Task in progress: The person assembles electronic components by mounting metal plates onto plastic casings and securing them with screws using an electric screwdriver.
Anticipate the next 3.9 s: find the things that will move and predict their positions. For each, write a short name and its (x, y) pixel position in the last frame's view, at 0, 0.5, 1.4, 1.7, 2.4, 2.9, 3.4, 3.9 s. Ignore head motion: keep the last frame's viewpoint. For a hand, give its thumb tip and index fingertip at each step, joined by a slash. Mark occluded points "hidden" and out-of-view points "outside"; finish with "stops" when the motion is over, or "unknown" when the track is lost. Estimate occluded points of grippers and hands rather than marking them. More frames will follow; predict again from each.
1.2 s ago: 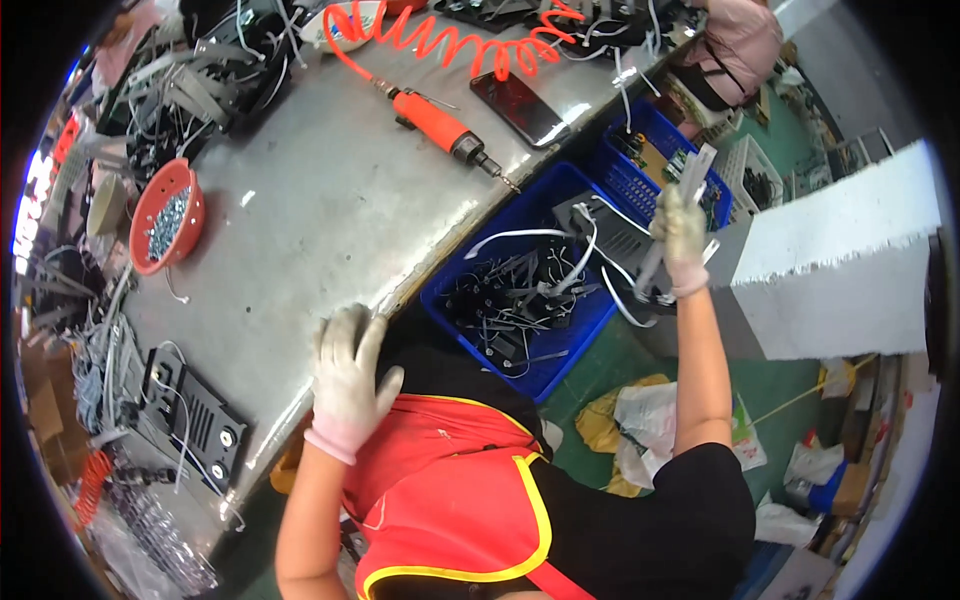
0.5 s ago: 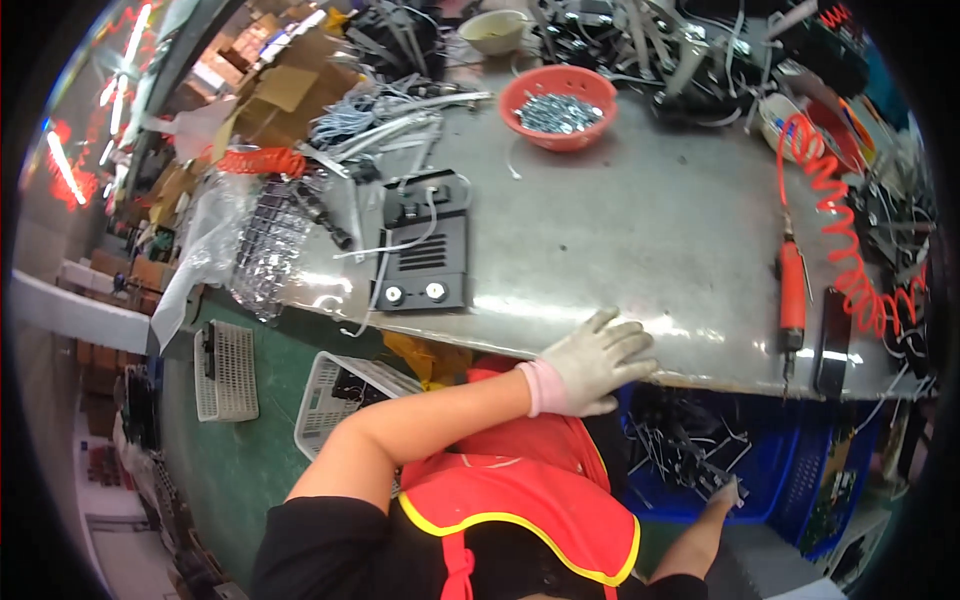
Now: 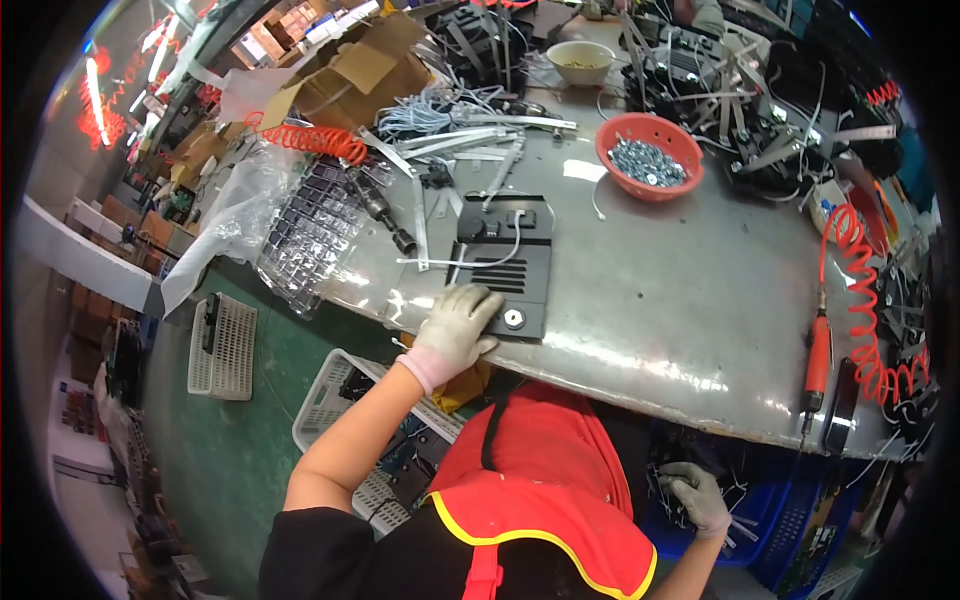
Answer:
black slotted casing with white wires: (501, 267) (643, 298) (636, 303) stops
flat silver metal strip: (386, 151) (386, 151) (414, 131) (500, 266) (531, 284) stops
small silver screw: hidden hidden hidden hidden hidden (610, 155) (526, 267) hidden
left hand: (496, 341)/(504, 299) (638, 381)/(646, 353) (405, 132)/(401, 125) (471, 259)/(469, 252) (622, 175)/(618, 164) (600, 163)/(592, 155) (515, 266)/(526, 254) (545, 267)/(545, 253)
right hand: (676, 481)/(669, 471) (668, 345)/(679, 319) (671, 332)/(668, 323) stops

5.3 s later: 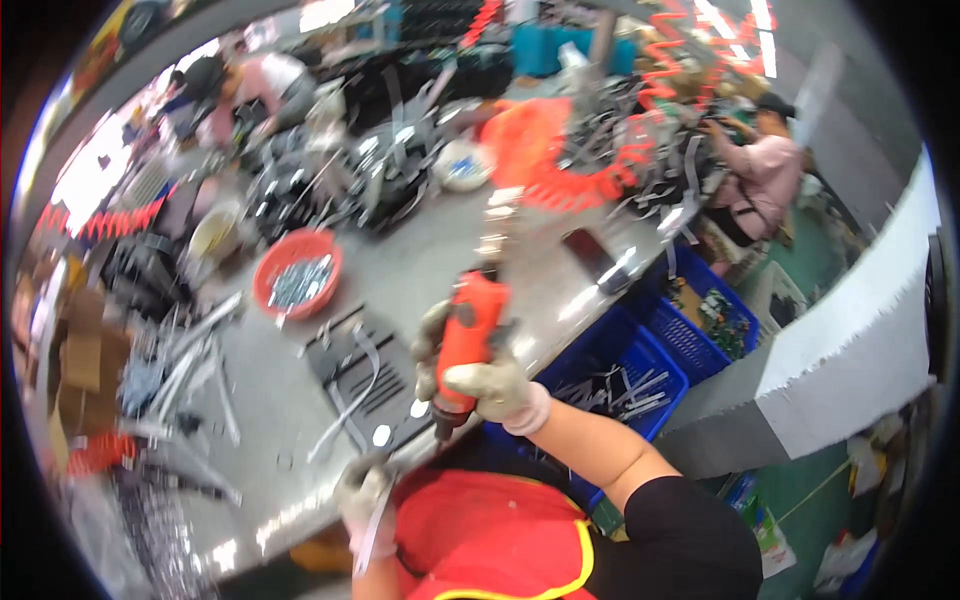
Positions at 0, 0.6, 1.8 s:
flat silver metal strip: (372, 526) (397, 508) (334, 438)
orange power screwdriver with coiled hose: (470, 342) (444, 456) (370, 380)
left hand: (375, 466)/(379, 457) (398, 456)/(413, 448) (353, 447)/(371, 425)
right hand: (452, 376)/(431, 316) (421, 492)/(394, 423) (361, 413)/(334, 374)

